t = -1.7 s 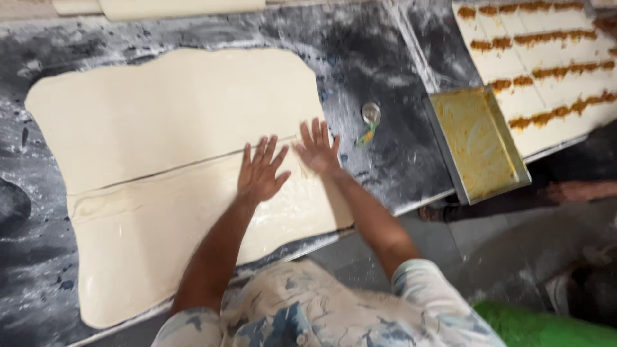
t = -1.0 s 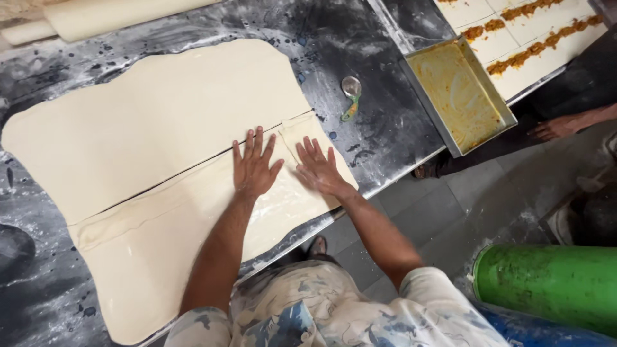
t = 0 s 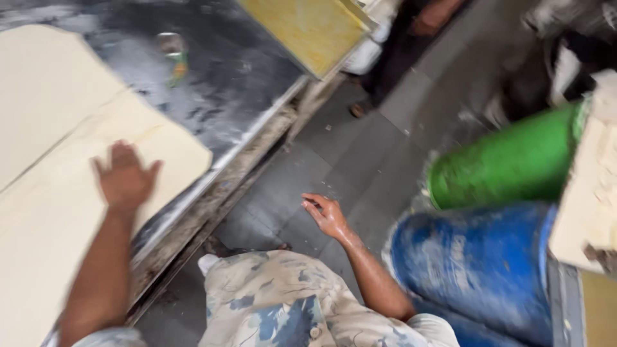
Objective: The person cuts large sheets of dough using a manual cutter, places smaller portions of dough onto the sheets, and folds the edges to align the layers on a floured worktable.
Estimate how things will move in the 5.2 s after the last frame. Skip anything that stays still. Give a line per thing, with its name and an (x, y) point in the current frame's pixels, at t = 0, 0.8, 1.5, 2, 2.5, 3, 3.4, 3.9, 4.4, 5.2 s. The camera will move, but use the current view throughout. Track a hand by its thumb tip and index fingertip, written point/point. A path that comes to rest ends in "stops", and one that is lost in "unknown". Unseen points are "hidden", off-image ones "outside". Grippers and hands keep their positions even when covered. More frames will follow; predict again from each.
flat dough strip: hidden hidden hidden (558, 178) (558, 178) (569, 187) (565, 188) (609, 211) (586, 198) outside
left hand: (157, 166)/(127, 148) (395, 130)/(396, 124) (549, 150)/(556, 150) outside outside outside outside outside outside outside
right hand: (304, 207)/(304, 198) (405, 210)/(407, 208) (545, 180)/(548, 182) outside outside outside outside outside outside outside

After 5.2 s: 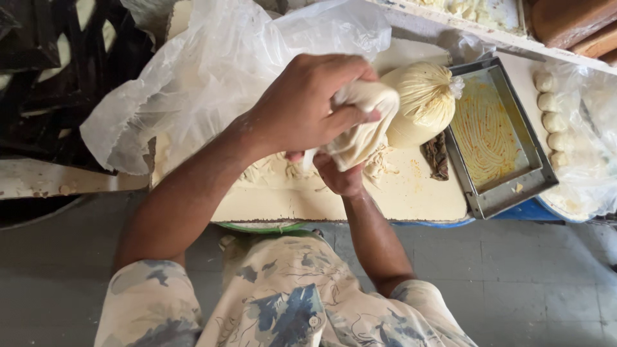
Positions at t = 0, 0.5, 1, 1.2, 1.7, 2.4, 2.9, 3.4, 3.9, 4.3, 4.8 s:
flat dough strip: (362, 120) (371, 144) (461, 247) (479, 273) (538, 346) outside outside outside outside outside outside
left hand: (373, 115)/(366, 89) (380, 123)/(377, 112) (480, 243)/(489, 237) (520, 263)/(536, 280) (568, 337)/(576, 336) outside outside outside outside outside outside
right hand: (332, 172)/(322, 137) (398, 166)/(405, 152) (526, 247)/(527, 237) (555, 281)/(558, 272) outside outside outside outside outside outside outside

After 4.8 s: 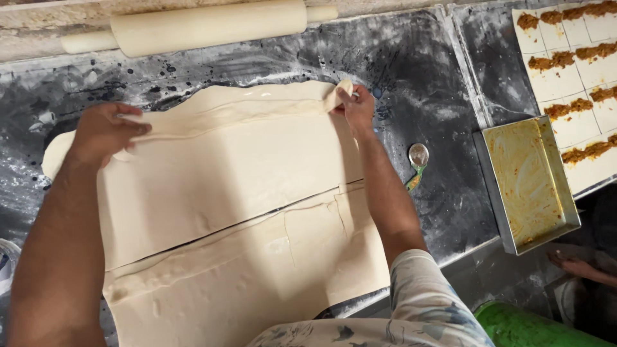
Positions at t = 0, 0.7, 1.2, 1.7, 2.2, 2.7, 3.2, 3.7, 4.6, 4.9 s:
flat dough strip: (236, 116) (224, 113) (203, 117) (212, 116) (205, 117) (205, 117) (205, 117) (205, 117) hidden hidden
left hand: (149, 129)/(140, 115) (123, 144)/(109, 130) (71, 122)/(71, 121) (71, 158)/(60, 152) (137, 163)/(112, 138) (203, 241)/(178, 214) (216, 267)/(186, 241) (326, 319)/(321, 299) outside outside
right hand: (342, 87)/(343, 87) (335, 95)/(343, 85) (232, 128)/(241, 92) (154, 151)/(165, 113) (145, 139)/(138, 118) (263, 121)/(269, 97) (306, 215)/(320, 184) outside outside outside

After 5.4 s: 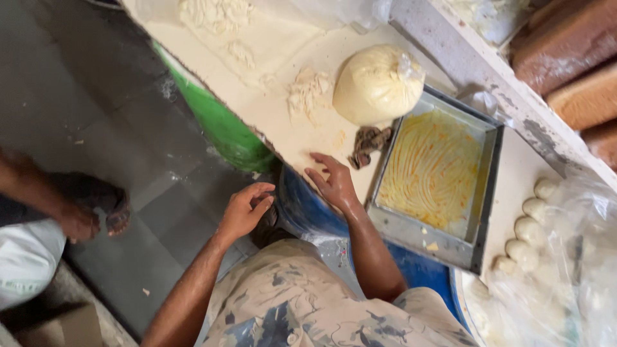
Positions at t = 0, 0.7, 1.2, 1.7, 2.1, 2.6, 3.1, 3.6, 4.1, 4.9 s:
translucent plastic sheet: (289, 12) (289, 12) (289, 12) (289, 12) outside outside outside outside outside outside
twisted dough strip: hidden (203, 2) (203, 2) (203, 2) (203, 2) (203, 2) outside outside (290, 22) (305, 68)
clump of dough scraps: hidden (233, 6) (233, 6) (230, 7) (220, 8) (303, 81) (285, 67) stops
small dough scrap: (241, 53) (241, 53) (223, 50) (180, 43) (213, 60) stops
left hand: (270, 199)/(271, 186) (234, 46)/(235, 28) (222, 50)/(225, 42) (184, 31)/(186, 18) outside outside outside outside outside (228, 3)/outside
right hand: (308, 172)/(315, 156) (310, 94)/(310, 92) (261, 89)/(268, 71) (179, 11)/outside (218, 11)/outside (311, 67)/(319, 72) outside (225, 9)/outside (314, 29)/(329, 22) (312, 74)/(329, 74)

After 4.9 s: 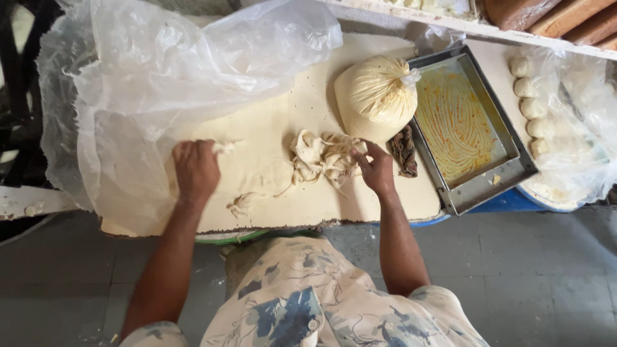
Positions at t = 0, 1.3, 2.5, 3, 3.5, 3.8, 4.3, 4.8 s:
twisted dough strip: (344, 150) (380, 144) (505, 69) (508, 84) (602, 200) (594, 292) outside outside
left hand: (213, 147)/(211, 139) (357, 162)/(351, 142) (394, 112)/(394, 89) (413, 160)/(415, 145) (450, 178)/(467, 160) (480, 251)/(488, 257) (565, 332)/(569, 330) outside
right hand: (352, 150)/(360, 136) (394, 132)/(401, 130) (506, 48)/(495, 35) outside outside outside/(609, 300) outside outside

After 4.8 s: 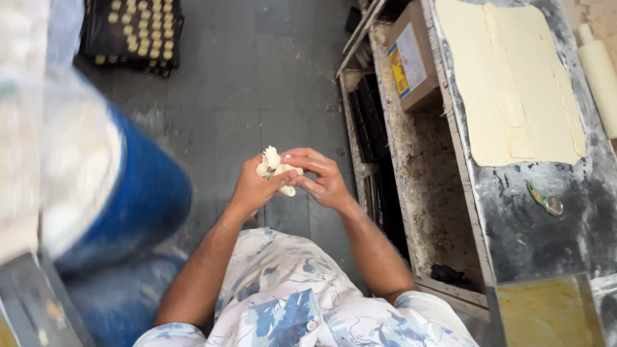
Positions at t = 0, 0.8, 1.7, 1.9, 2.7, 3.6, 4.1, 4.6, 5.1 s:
twisted dough strip: (278, 170) (385, 15) (515, 12) (529, 17) (547, 62) (565, 55) (570, 63) (562, 65) (555, 78)
left hand: (294, 174)/(290, 164) outside outside outside (533, 13)/(531, 12) (545, 2)/outside (549, 2)/(554, 0) (544, 8)/(548, 5) (538, 17)/(545, 15)
right hand: (294, 179)/(289, 159) (432, 29)/(425, 25) (551, 62)/(573, 74) (578, 64)/(602, 73) (580, 117)/(591, 126) (611, 119)/outside (606, 137)/(615, 145) (607, 141)/(614, 147) (582, 158)/(591, 160)

